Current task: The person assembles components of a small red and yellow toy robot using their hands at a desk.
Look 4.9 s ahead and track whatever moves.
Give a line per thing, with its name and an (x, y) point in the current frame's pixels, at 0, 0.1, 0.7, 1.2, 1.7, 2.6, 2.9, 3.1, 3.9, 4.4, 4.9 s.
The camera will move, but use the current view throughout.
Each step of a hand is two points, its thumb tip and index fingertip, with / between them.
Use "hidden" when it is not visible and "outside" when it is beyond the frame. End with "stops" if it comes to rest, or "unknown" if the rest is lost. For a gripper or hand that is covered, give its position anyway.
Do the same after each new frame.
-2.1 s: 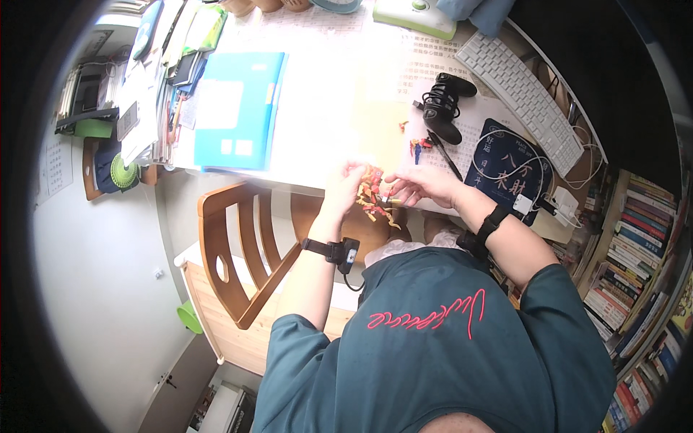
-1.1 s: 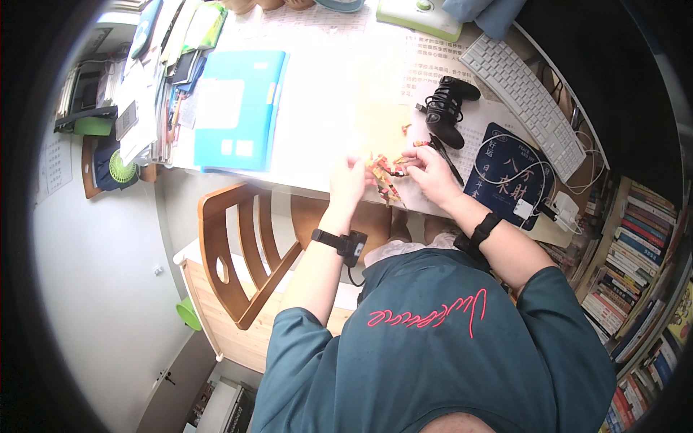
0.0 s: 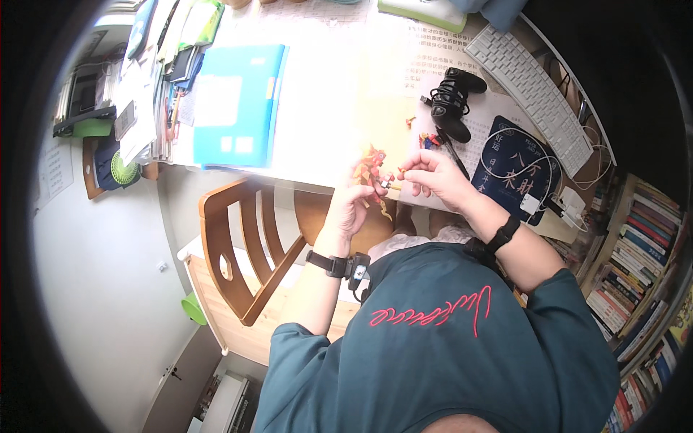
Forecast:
red and yellow toy robot: (372, 176) (371, 183) (376, 195) (382, 199) (388, 201) (390, 178) (392, 176) (391, 174) (386, 173) (395, 172) (394, 174)
small yellow and red robot part: (400, 175) (401, 179) (392, 196) (394, 200) (399, 204) hidden hidden hidden hidden hidden hidden
left hand: (373, 182)/(370, 155) (368, 184)/(372, 156) (369, 200)/(381, 167) (377, 205)/(389, 174) (387, 208)/(396, 180) (373, 176)/(387, 161) (379, 175)/(387, 159) (379, 175)/(386, 159) (372, 173)/(383, 167) (384, 174)/(387, 163) (391, 182)/(394, 174)
right hand: (407, 172)/(403, 169) (406, 179)/(400, 174) (403, 196)/(393, 188) (407, 200)/(396, 195) (412, 203)/(401, 195) (416, 163)/(408, 171) (418, 160)/(410, 168) (417, 160)/(408, 167) (412, 162)/(407, 169) (403, 188)/(397, 185) (405, 186)/(404, 187)

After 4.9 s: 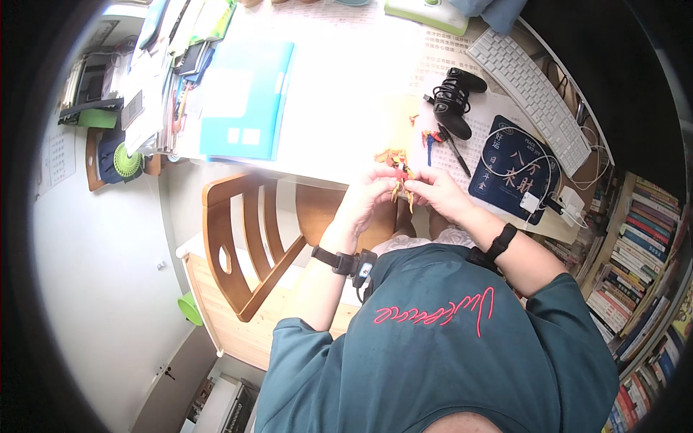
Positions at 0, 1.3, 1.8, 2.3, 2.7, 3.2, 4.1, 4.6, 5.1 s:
red and yellow toy robot: (397, 169) (404, 154) (401, 150) (402, 154) (402, 153) (399, 167) (397, 165) (397, 164) (393, 168)
left hand: (395, 176)/(397, 169) (376, 176)/(388, 164) (375, 169)/(382, 156) (383, 178)/(370, 157) (388, 167)/(384, 157) (381, 174)/(378, 164) (381, 173)/(381, 165) (381, 173)/(380, 166) (376, 176)/(375, 168)
right hand: (408, 181)/(406, 183) (422, 182)/(425, 183) (419, 177)/(420, 175) (421, 177)/(421, 173) (420, 175)/(418, 171) (412, 163)/(413, 169) (410, 153)/(409, 157) (412, 153)/(410, 150) (413, 152)/(410, 148)

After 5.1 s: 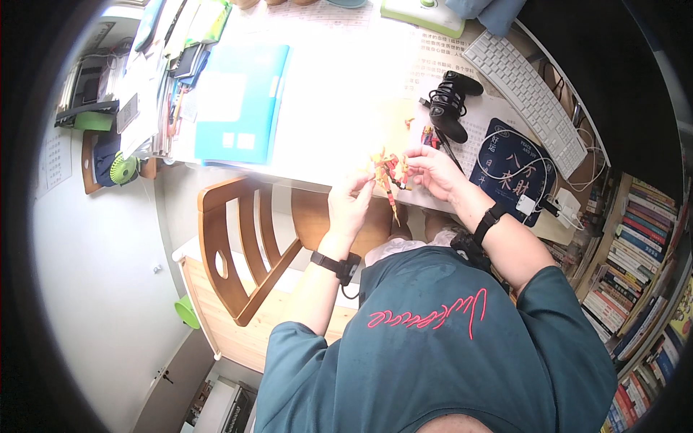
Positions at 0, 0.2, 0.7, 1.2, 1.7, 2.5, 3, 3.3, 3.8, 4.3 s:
red and yellow toy robot: (388, 172) (387, 172) (396, 175) (393, 174) (393, 172) (390, 168) (379, 154) stops
left hand: (371, 181)/(369, 172) (373, 181)/(372, 173) (378, 182)/(376, 175) (374, 179)/(372, 172) (377, 180)/(375, 174) (373, 176)/(371, 168) (362, 164)/(356, 156) (360, 171)/(349, 160) stops
right hand: (408, 156)/(405, 152) (409, 155)/(407, 151) (409, 161)/(409, 157) (408, 163)/(407, 159) (406, 165)/(407, 163) (406, 161)/(402, 157) (421, 148)/(418, 136) (420, 142)/(409, 124) (416, 140)/(409, 126) (417, 135)/(417, 130)

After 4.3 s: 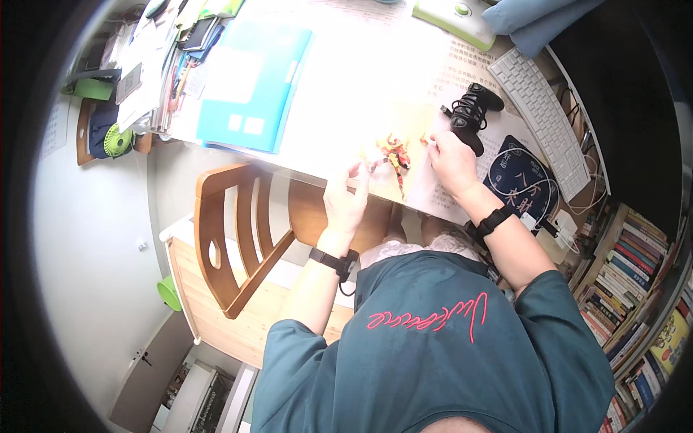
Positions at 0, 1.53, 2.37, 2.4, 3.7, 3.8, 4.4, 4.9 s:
red and yellow toy robot: (395, 155) (393, 153) (392, 155) (393, 157) (409, 166) (410, 167) (409, 172) (412, 172)
left hand: (366, 169)/(359, 159) (366, 168)/(366, 161) (381, 170)/(375, 162) (382, 170)/(376, 162) (400, 182)/(396, 174) (399, 182)/(396, 174) (381, 176)/(390, 177) (383, 176)/(389, 176)
right hand: (433, 142)/(434, 137) (392, 167)/(405, 152) (407, 165)/(409, 157) (409, 166)/(410, 158) (430, 180)/(430, 173) (429, 181)/(430, 174) (428, 185)/(430, 178) (429, 186)/(431, 180)

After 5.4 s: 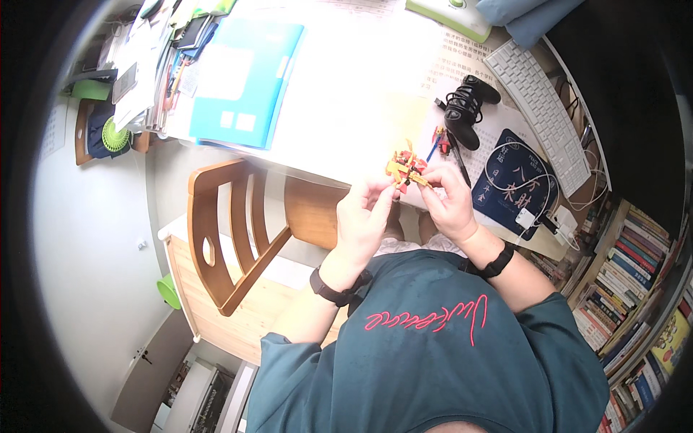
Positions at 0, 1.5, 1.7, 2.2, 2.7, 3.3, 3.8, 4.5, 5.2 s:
small orange and red robot part: hidden hidden hidden (377, 172) (379, 171) (381, 172) (383, 176) (383, 180) (388, 183)
left hand: (390, 187)/(390, 179) (384, 188)/(381, 181) (374, 183)/(377, 175) (367, 171)/(372, 163) (371, 169)/(375, 165) (373, 170)/(373, 164) (374, 174)/(377, 167) (375, 179)/(372, 171) (384, 185)/(374, 174)

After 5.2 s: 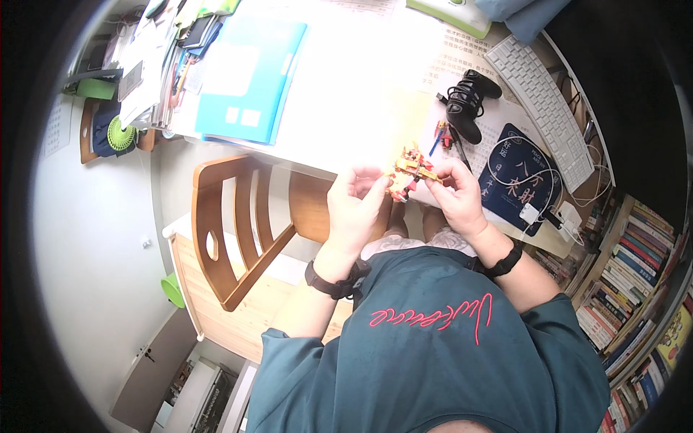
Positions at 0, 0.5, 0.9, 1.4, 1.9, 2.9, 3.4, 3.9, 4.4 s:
left hand: (386, 178)/(376, 167) (386, 173)/(389, 163) (382, 172)/(383, 162) (374, 169)/(372, 161) (378, 171)/(374, 162) (387, 181)/(387, 171) unknown
right hand: (430, 178)/(433, 174) (425, 178)/(429, 175) (427, 179)/(430, 173) (426, 174)/(431, 170) (428, 172)/(430, 169) (436, 189)/(436, 182) stops

